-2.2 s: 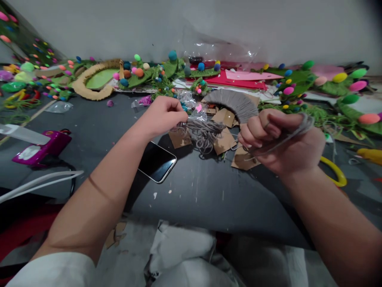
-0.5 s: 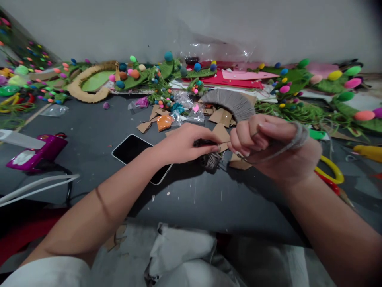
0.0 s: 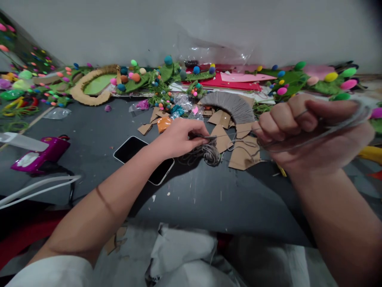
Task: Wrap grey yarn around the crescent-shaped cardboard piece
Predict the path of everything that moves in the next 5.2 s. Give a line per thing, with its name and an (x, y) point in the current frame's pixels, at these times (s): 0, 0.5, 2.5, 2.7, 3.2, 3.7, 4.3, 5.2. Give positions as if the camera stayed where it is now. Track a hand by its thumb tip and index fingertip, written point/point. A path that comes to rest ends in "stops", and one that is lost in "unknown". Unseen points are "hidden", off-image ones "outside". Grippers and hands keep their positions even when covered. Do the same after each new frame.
tangled grey yarn bundle: (206, 152) (198, 138) hidden (134, 106) stops
grey yarn strand: (337, 128) (343, 126) (293, 124) (311, 124) outside (332, 110) (283, 139) (277, 135)
left hand: (206, 140)/(206, 140) (189, 127)/(192, 125) (184, 107)/(186, 96) (244, 154)/(252, 125) (215, 124)/(211, 135) (199, 125)/(206, 123) (176, 105)/(179, 100) (180, 109)/(182, 105)
right hand: (310, 100)/(318, 130) (344, 90)/(340, 119) (285, 97)/(278, 114) (309, 86)/(291, 109) (370, 67)/(361, 86) (323, 108)/(322, 90) (285, 133)/(287, 130) (295, 131)/(280, 128)

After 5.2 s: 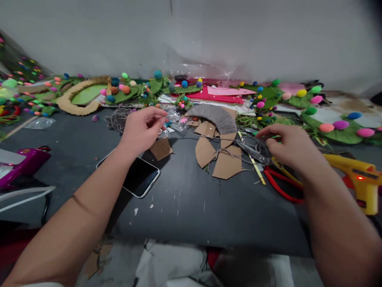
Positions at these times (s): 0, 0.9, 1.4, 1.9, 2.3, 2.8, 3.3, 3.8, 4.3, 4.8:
yarn-wrapped cardboard crescent: (217, 115) (217, 115) (217, 115) (214, 114) (210, 102) (186, 107) (193, 110) (189, 112) (187, 122) (185, 159)
grey yarn strand: (255, 146) (205, 156) (231, 146) (227, 151) (231, 152) (217, 148) (226, 150) (225, 144) (227, 155) (209, 157)
left hand: (166, 122)/(168, 118) (202, 154)/(202, 151) (194, 148)/(197, 149) (196, 149)/(197, 151) (205, 142)/(203, 135) (202, 139)/(187, 147) (203, 142)/(188, 148) (205, 139)/(190, 146) (212, 152)/(205, 165) (205, 175)/(197, 155)
right hand: (271, 142)/(259, 139) (203, 160)/(200, 159) (240, 133)/(241, 139) (227, 132)/(235, 138) (227, 122)/(235, 134) (214, 149)/(217, 150) (221, 137)/(221, 145) (225, 136)/(220, 131) (215, 138)/(216, 148) (201, 164)/(208, 171)

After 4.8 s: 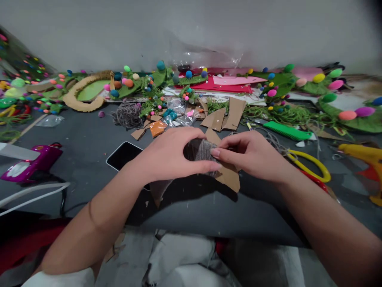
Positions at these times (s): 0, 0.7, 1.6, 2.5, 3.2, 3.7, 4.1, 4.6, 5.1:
yarn-wrapped cardboard crescent: (194, 151) (192, 146) (191, 168) (189, 151) (191, 158) (198, 167) (192, 151) (177, 140) (181, 156)
grey yarn strand: (218, 149) (269, 142) (219, 154) (267, 143) (214, 155) (220, 153) (269, 145) (237, 143) (208, 155)
left hand: (215, 167)/(205, 147) (222, 152)/(202, 142) (217, 172)/(206, 154) (214, 162)/(206, 144) (211, 165)/(204, 148) (220, 178)/(217, 158) (220, 159)/(209, 143) (197, 144)/(189, 132) (197, 166)/(202, 152)
right hand: (210, 156)/(217, 163) (214, 158)/(216, 158) (227, 153)/(221, 155) (217, 156)/(215, 155) (220, 158)/(217, 158) (222, 151)/(221, 155) (219, 152)/(217, 156) (203, 168)/(201, 167) (211, 157)/(209, 157)

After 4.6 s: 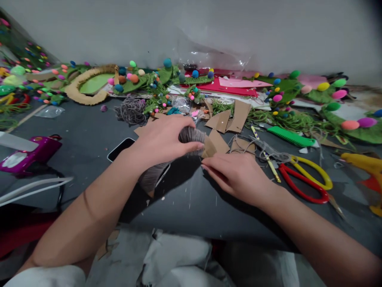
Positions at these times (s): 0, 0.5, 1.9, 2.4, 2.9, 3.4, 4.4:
yarn-wrapped cardboard crescent: (184, 140) (186, 155) (188, 156) (189, 160) (180, 138) (185, 172) (177, 147)
grey yarn strand: (242, 146) (213, 157) (213, 150) (219, 145) (235, 143) (217, 156) (202, 158)
left hand: (203, 145)/(194, 132) (201, 167)/(207, 153) (204, 158)/(204, 144) (205, 158)/(210, 146) (197, 122)/(191, 115) (212, 162)/(213, 150) (197, 133)/(192, 127)
right hand: (207, 169)/(205, 168) (216, 158)/(214, 158) (217, 154)/(214, 151) (220, 147)/(216, 150) (208, 157)/(201, 160) (222, 159)/(220, 158) (208, 171)/(200, 166)

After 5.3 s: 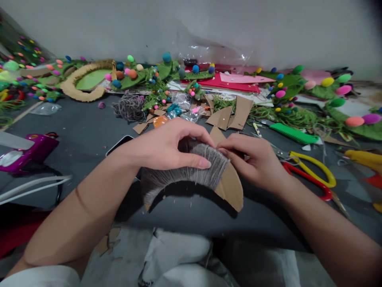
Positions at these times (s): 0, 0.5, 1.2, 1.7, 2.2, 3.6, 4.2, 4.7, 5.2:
yarn-wrapped cardboard crescent: (188, 169) (179, 143) (183, 169) (187, 148) (180, 145) (184, 148) (186, 166) (188, 145) (180, 161)
grey yarn strand: (218, 148) (208, 152) (222, 154) (226, 149) (230, 143) (215, 148) (223, 154) (224, 162) (216, 155)
left hand: (210, 164)/(214, 154) (201, 127)/(196, 121) (207, 163)/(209, 151) (209, 137)/(206, 126) (200, 130)/(196, 124) (203, 133)/(197, 126) (209, 160)/(208, 147) (210, 129)/(206, 122) (205, 148)/(201, 140)
right hand: (222, 152)/(217, 155) (211, 166)/(204, 163) (227, 152)/(221, 153) (220, 157)/(215, 158) (227, 155)/(222, 153) (220, 158)/(214, 156) (229, 154)/(224, 154) (223, 154)/(221, 160) (220, 161)/(219, 158)

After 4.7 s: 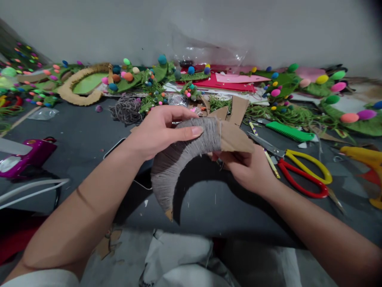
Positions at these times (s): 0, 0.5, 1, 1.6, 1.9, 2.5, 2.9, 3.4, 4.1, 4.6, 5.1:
yarn-wrapped cardboard crescent: (183, 146) (176, 162) (174, 159) (177, 139) (174, 149) (178, 148) (181, 148) (176, 160) (184, 156) (201, 149) (202, 148)
grey yarn strand: (220, 162) (212, 155) (208, 151) (217, 137) (205, 148) (217, 144) (208, 149) (213, 151) (221, 139) (229, 158) (223, 160)
left hand: (204, 130)/(201, 123) (200, 149)/(197, 141) (190, 154)/(195, 145) (197, 123)/(194, 119) (194, 132)/(188, 127) unknown
right hand: (219, 154)/(217, 160) (216, 161)/(215, 158) (212, 155)/(208, 156) (208, 147)/(205, 152) (209, 156)/(205, 155) (221, 149)/(215, 153) (211, 155)/(207, 156) (218, 154)/(218, 155) (223, 147)/(216, 148) (238, 149)/(235, 154) (237, 143)/(231, 145)

